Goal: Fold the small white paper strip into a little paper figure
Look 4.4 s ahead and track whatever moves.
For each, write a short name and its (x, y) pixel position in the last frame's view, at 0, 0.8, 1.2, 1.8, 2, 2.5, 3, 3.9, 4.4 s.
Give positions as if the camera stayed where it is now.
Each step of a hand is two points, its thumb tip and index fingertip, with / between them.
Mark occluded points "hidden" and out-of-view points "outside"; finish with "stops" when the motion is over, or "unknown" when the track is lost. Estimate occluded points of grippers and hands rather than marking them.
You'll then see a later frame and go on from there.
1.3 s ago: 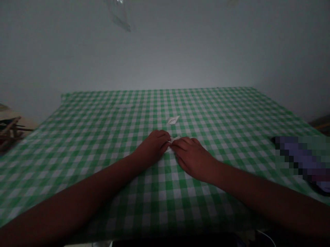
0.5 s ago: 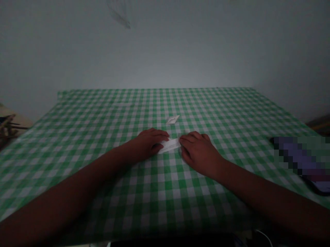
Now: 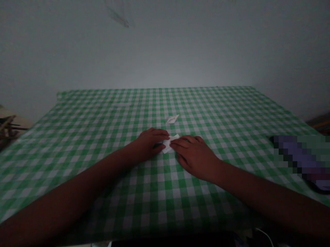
folded white paper strip: (169, 144) (171, 143) (171, 143) (172, 143) (170, 144) (187, 139) (169, 151) (173, 144) (171, 139)
left hand: (164, 146)/(171, 139) (163, 148)/(171, 140) (162, 149)/(171, 140) (167, 146)/(170, 140) (168, 147)/(171, 139) (165, 141)/(170, 132) (170, 159)/(172, 148) (170, 150)/(170, 147) (166, 143)/(170, 142)
right hand: (179, 154)/(170, 146) (180, 151)/(173, 144) (186, 143)/(182, 136) (180, 143)/(180, 140) (179, 141)/(179, 141) (188, 139)/(185, 139) (177, 160)/(170, 152) (177, 146)/(175, 149) (177, 150)/(168, 146)

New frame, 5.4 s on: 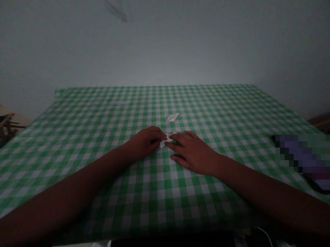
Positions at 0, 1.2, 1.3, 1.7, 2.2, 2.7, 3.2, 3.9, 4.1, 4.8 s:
folded white paper strip: (168, 139) (168, 139) (168, 138) (169, 139) (169, 138) (167, 140) (167, 141) (170, 137) (171, 138) (177, 142)
left hand: (160, 140)/(169, 140) (163, 142)/(168, 142) (164, 143)/(169, 141) (164, 146)/(169, 141) (163, 146)/(171, 140) (160, 146)/(171, 138) (161, 146)/(172, 140) (161, 149)/(174, 143) (161, 149)/(174, 143) (169, 157)/(180, 147)
right hand: (173, 159)/(165, 146) (173, 158)/(166, 144) (173, 158)/(166, 145) (179, 146)/(174, 136) (181, 143)/(176, 132) (178, 149)/(172, 139) (178, 150)/(172, 138) (178, 152)/(172, 139) (178, 154)/(172, 141) (199, 146)/(201, 128)

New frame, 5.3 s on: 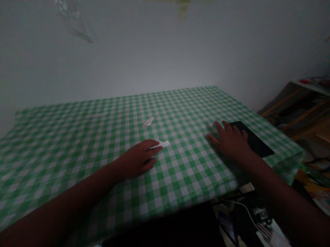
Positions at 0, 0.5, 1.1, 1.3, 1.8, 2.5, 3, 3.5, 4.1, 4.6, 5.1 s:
folded white paper strip: (160, 145) (157, 143) (149, 140) (150, 140) (149, 143) (148, 143) (153, 144) (150, 145) (149, 142) stops
left hand: (154, 160)/(163, 149) (154, 160)/(159, 153) (147, 156)/(152, 145) (144, 158)/(151, 146) (137, 157)/(146, 154) (137, 157)/(141, 158) (146, 152)/(147, 151) (143, 149)/(146, 148) (141, 145)/(141, 143) stops
right hand: (208, 135)/(217, 123) (158, 158)/(151, 144) (157, 154)/(149, 145) (159, 152)/(152, 144) (160, 145)/(157, 140) (159, 148)/(158, 142) (157, 147)/(156, 141) (156, 144)/(157, 144) (157, 143)/(157, 144) (156, 143)/(156, 143) (156, 142)/(154, 142)

